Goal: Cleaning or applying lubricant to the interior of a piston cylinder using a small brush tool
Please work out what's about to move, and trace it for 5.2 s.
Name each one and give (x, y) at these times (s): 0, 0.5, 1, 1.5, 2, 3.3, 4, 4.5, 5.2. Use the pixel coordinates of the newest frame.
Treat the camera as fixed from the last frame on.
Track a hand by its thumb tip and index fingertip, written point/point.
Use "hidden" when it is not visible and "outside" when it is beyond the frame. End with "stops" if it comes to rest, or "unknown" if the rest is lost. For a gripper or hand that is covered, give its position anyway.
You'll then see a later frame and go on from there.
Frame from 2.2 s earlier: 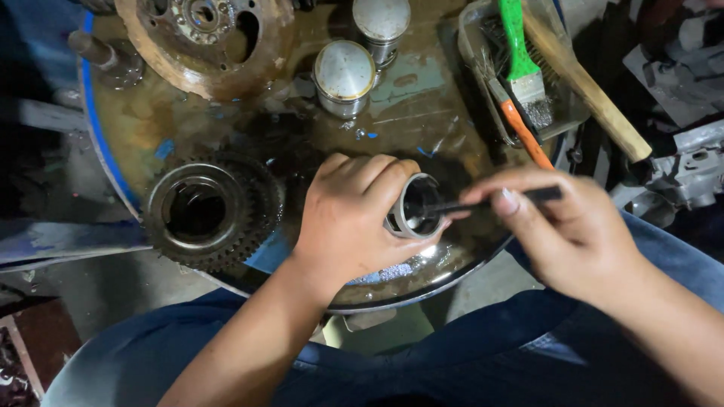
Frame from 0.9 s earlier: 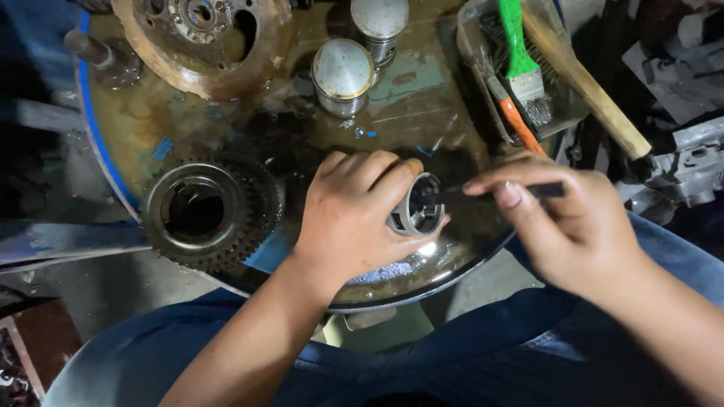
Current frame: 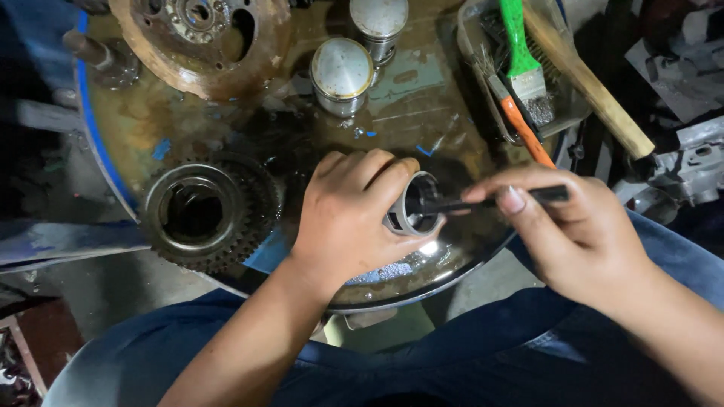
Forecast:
small black brush: (490, 202) (485, 206) (482, 209) (488, 197) (481, 216) (485, 208) (484, 199) stops
right hand: (503, 197)/(477, 196) (489, 203)/(463, 202) (493, 201)/(464, 202) (498, 194)/(469, 194) (491, 207)/(463, 208) (496, 203)/(466, 201) (495, 197)/(467, 193) (491, 201)/(460, 201) (485, 209)/(458, 204)

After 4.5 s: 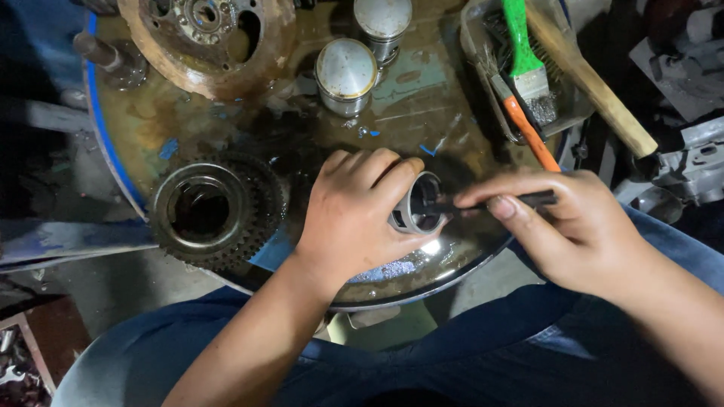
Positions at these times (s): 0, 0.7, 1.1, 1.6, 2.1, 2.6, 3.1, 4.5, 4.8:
small black brush: (484, 205) (484, 202) (489, 196) (491, 198) (503, 191) (507, 200) (498, 201) (502, 189) (502, 193)
right hand: (494, 200)/(463, 200) (489, 208)/(462, 203) (502, 197)/(474, 196) (506, 195)/(480, 192) (523, 183)/(495, 182) (528, 188)/(497, 188) (517, 191)/(488, 190) (536, 175)/(476, 172) (537, 178)/(476, 165)

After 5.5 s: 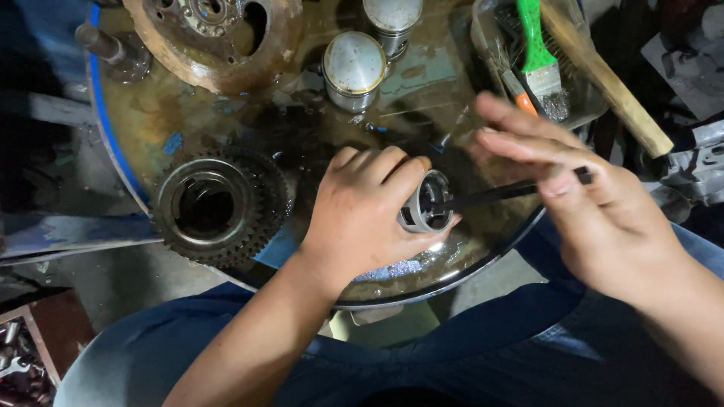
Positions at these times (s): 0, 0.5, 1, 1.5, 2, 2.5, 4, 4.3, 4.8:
hollow silver piston: (423, 202) (424, 202) (424, 202) (438, 207) (452, 224) (451, 281) (399, 135) (381, 127) (380, 136)
small black brush: (509, 191) (530, 189) (499, 204) (572, 214) (588, 257) (627, 279) (519, 131) (528, 133) (541, 142)
left hand: (455, 216)/(425, 168) (457, 214)/(427, 167) (452, 218)/(433, 167) (470, 217)/(451, 169) (469, 232)/(472, 180) (482, 291)/(467, 235) (425, 165)/(415, 67) (403, 165)/(397, 66) (395, 173)/(398, 78)
right hand: (546, 179)/(486, 142) (564, 181)/(507, 144) (533, 197)/(484, 165) (617, 211)/(555, 154) (640, 258)/(557, 199) (681, 276)/(620, 225) (584, 113)/(523, 116) (616, 125)/(542, 121) (663, 132)/(589, 136)

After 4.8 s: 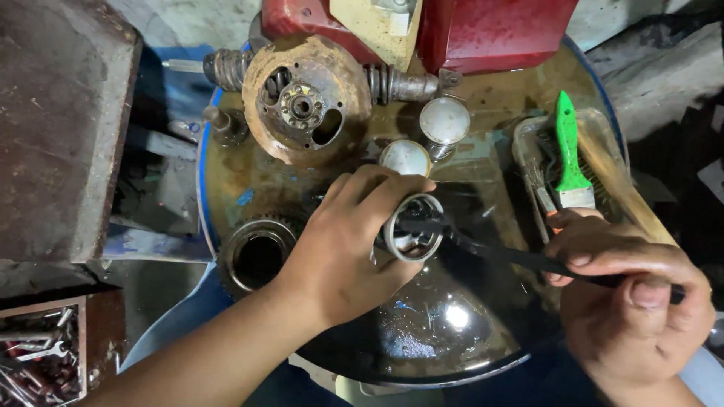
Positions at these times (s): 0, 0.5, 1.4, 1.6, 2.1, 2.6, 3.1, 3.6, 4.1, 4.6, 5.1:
hollow silver piston: (407, 228) (407, 243) (414, 248) (413, 247) (414, 248) (416, 251) (410, 246) (406, 241) (416, 245) (414, 241) (409, 236)
small black brush: (543, 263) (511, 261) (493, 262) (528, 259) (498, 259) (496, 268) (526, 259) (487, 263) (503, 266) (514, 265) (482, 272)
left hand: (415, 260)/(429, 188) (421, 272)/(436, 202) (428, 283)/(438, 210) (436, 279)/(439, 212) (438, 275)/(439, 211) (434, 278)/(439, 215) (434, 275)/(432, 215) (429, 268)/(430, 213) (428, 274)/(436, 207) (427, 266)/(432, 203) (422, 260)/(427, 199)
right hand: (644, 283)/(588, 267) (576, 272)/(525, 257) (550, 266)/(521, 253) (588, 263)/(556, 252) (553, 269)/(518, 258) (552, 278)/(507, 265) (579, 263)/(537, 249) (527, 277)/(484, 268) (550, 278)/(507, 271) (551, 278)/(507, 266) (517, 292)/(476, 273)

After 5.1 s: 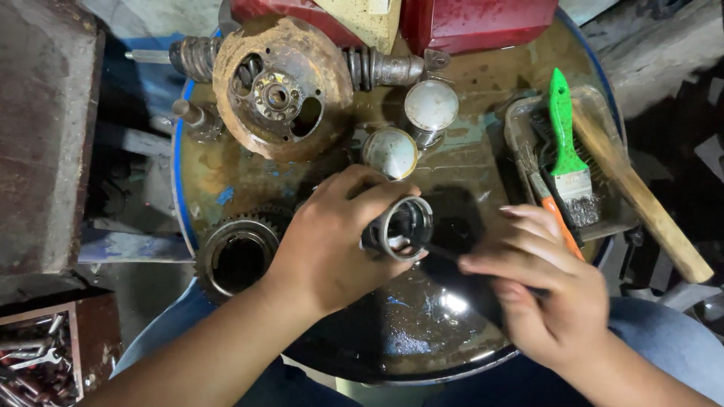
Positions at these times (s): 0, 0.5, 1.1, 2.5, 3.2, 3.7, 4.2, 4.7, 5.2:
small black brush: (475, 266) (468, 288) (459, 291) (493, 278) (469, 276) (509, 284) (480, 275) (474, 275) (518, 288)
left hand: (412, 254)/(415, 190) (414, 263)/(418, 195) (411, 265)/(416, 204) (420, 265)/(420, 209) (418, 267)/(419, 209) (424, 275)/(425, 214) (414, 271)/(423, 208) (418, 273)/(424, 208) (425, 276)/(423, 213)
right hand: (512, 287)/(468, 266) (496, 322)/(458, 286) (487, 328)/(453, 289) (517, 291)/(473, 259) (505, 293)/(463, 266) (535, 305)/(488, 269) (515, 302)/(469, 266) (512, 301)/(471, 265) (554, 315)/(507, 268)

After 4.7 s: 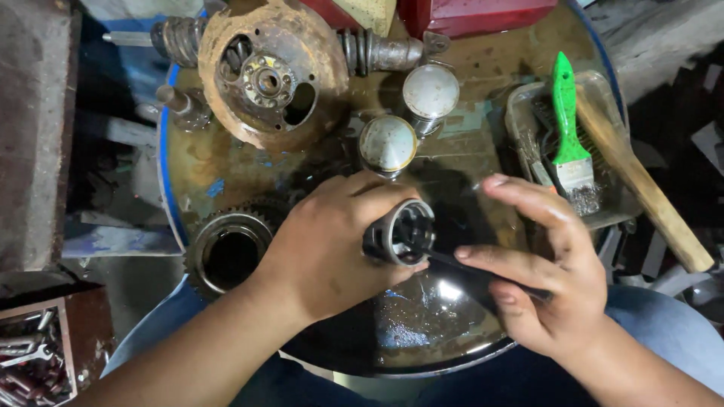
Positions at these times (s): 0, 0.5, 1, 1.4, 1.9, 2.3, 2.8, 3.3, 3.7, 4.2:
hollow silver piston: (398, 233) (404, 236) (398, 235) (402, 237) (400, 231) (428, 234) (440, 198) (432, 200) (440, 212) (448, 217)
small black brush: (477, 271) (523, 285) (493, 265) (532, 274) (555, 238) (633, 143) (679, 143) (675, 139) (644, 130) (628, 130)
left hand: (419, 269)/(424, 202) (425, 272)/(423, 207) (426, 273)/(417, 222) (427, 273)/(422, 230) (422, 268)/(421, 204) (431, 258)/(457, 198) (437, 187)/(486, 168) (412, 217)/(478, 169) (416, 211)/(492, 170) (437, 234)/(458, 198)
right hand: (517, 298)/(473, 260) (561, 313)/(511, 264) (536, 284)/(488, 251) (575, 299)/(520, 257) (646, 240)/(566, 231) outside/(696, 155) outside outside/(720, 143) (706, 132)/(666, 121) (683, 130)/(648, 127)

